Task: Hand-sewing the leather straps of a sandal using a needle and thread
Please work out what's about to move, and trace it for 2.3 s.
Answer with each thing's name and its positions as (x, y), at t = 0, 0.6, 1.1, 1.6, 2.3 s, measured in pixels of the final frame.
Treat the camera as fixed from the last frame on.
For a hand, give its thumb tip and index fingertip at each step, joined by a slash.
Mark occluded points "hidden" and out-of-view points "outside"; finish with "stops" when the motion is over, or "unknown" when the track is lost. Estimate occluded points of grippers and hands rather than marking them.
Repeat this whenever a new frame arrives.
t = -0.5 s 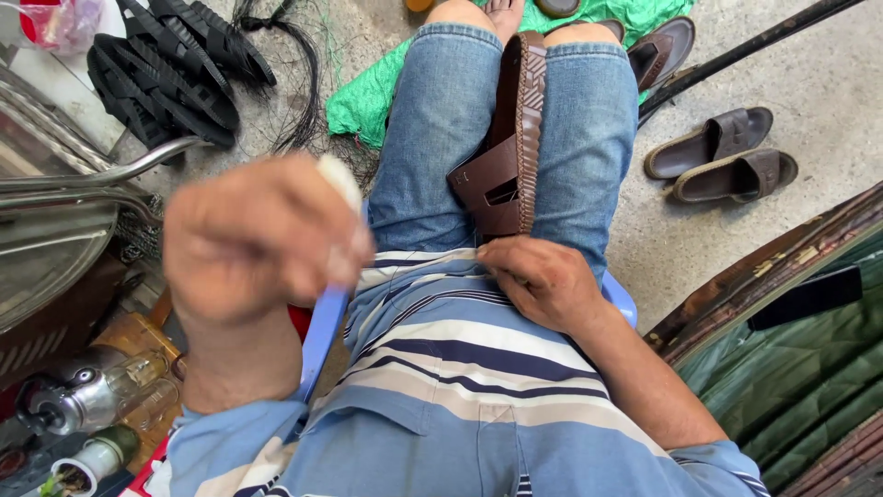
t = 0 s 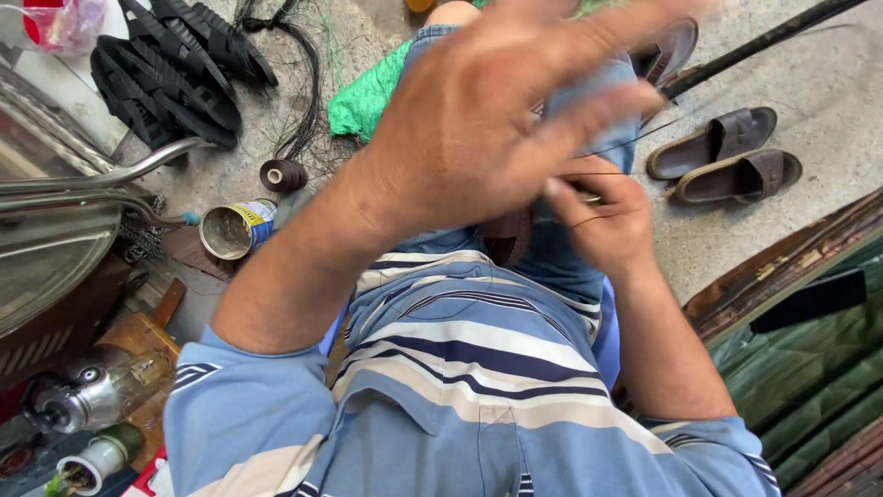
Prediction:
brown leather sandal: (506, 228) (505, 149) stops
sewing awl: (585, 197) (579, 200) (574, 202) (576, 225) (582, 212)
dark sewing thread: (614, 145) (545, 224) (507, 268) (502, 242) (494, 199)
left hand: (635, 97)/(676, 23) (508, 233)/(483, 240) (512, 244)/(497, 255) (514, 243)/(507, 248) (442, 234)/(447, 243)
right hand: (559, 185)/(571, 195) (786, 157)/(794, 134) (538, 196)/(541, 186) (536, 213)/(537, 206) (542, 196)/(542, 186)

